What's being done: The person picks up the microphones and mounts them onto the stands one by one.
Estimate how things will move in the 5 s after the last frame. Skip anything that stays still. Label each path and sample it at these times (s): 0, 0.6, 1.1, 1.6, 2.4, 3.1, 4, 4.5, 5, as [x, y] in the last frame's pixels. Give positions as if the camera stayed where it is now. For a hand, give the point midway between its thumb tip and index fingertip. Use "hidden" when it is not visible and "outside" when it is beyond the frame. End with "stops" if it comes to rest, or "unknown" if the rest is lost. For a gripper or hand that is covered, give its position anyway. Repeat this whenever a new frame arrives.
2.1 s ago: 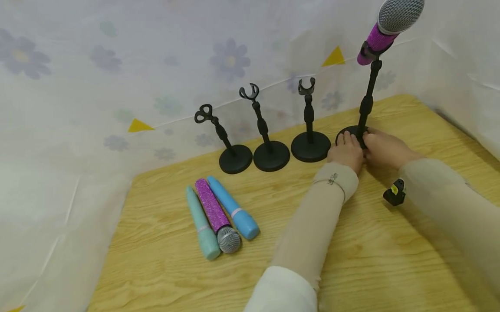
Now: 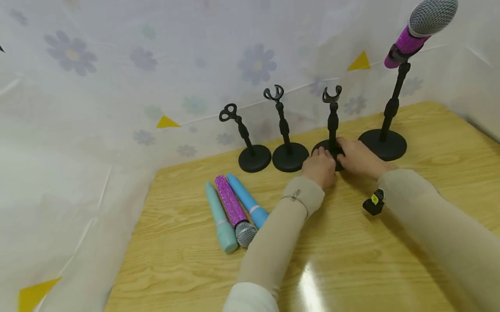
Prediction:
black microphone stand with ring clip: [333, 127] [335, 141] [337, 161] [336, 183] [334, 186] stops
blue microphone: [249, 203] [249, 203] [249, 203] [249, 203] [249, 203] [249, 203] [261, 199] [283, 172] [304, 124]
left hand: [334, 160] [335, 172] [335, 193] [336, 217] [320, 218] [249, 191] [258, 196] [282, 176] [310, 137]
right hand: [339, 148] [342, 160] [343, 182] [341, 203] [342, 210] stops

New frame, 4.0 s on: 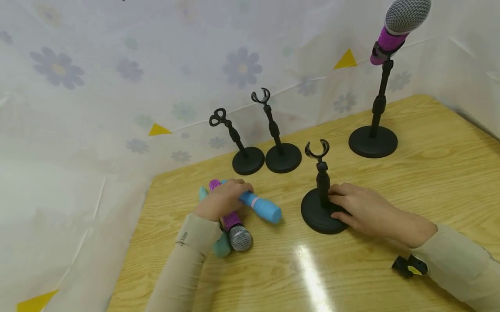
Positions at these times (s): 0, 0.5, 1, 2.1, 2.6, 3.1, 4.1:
blue microphone: [253, 201] [271, 174] [286, 128] [317, 130] [317, 123] [322, 134] [321, 142]
left hand: [251, 198] [271, 178] [295, 139] [323, 139] [321, 141] [320, 144] [320, 150]

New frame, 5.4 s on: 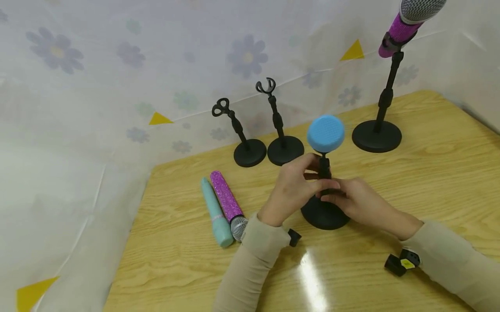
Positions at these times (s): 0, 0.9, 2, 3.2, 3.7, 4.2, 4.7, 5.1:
blue microphone: [325, 135] [328, 103] [333, 93] [327, 102] stops
left hand: [336, 176] [337, 152] [338, 146] [337, 182] [335, 181] [335, 184] [333, 185] [330, 184]
right hand: [323, 195] [320, 194] [320, 178] [320, 194] [320, 199] [321, 202] stops

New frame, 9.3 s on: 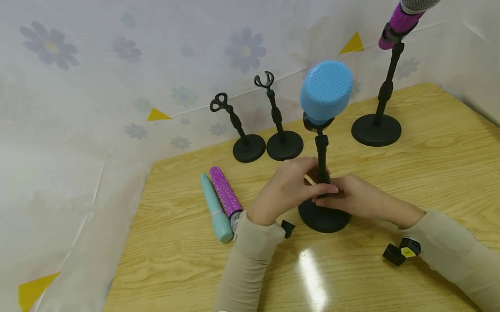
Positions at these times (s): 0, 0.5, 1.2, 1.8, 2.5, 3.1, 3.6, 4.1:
black microphone stand with ring clip: [323, 173] [323, 174] [325, 175] [325, 174] [325, 165] [327, 144] [329, 131] [330, 114]
blue microphone: [324, 95] [324, 95] [333, 97] [331, 96] [331, 84] [333, 60] [334, 47] [336, 32]
left hand: [335, 184] [335, 186] [323, 219] [327, 222] [327, 216] [330, 191] [332, 178] [336, 159]
right hand: [318, 199] [320, 203] [332, 223] [331, 224] [332, 213] [332, 188] [333, 174] [332, 155]

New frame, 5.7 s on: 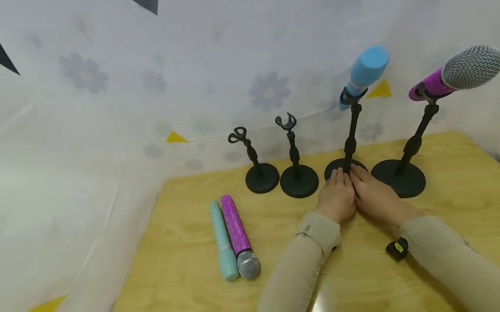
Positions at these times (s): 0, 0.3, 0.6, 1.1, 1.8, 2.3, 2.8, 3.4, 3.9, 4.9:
black microphone stand with U-shaped clip: [295, 155] [295, 155] [295, 153] [296, 152] [300, 161] [306, 175] [317, 194] [326, 216] stops
left hand: [355, 182] [343, 192] [311, 186] [297, 184] [302, 192] [308, 208] [317, 224] [322, 244] [320, 246] [298, 238]
right hand: [353, 180] [352, 182] [326, 192] [303, 181] [310, 194] [315, 209] [325, 231] [332, 252] stops

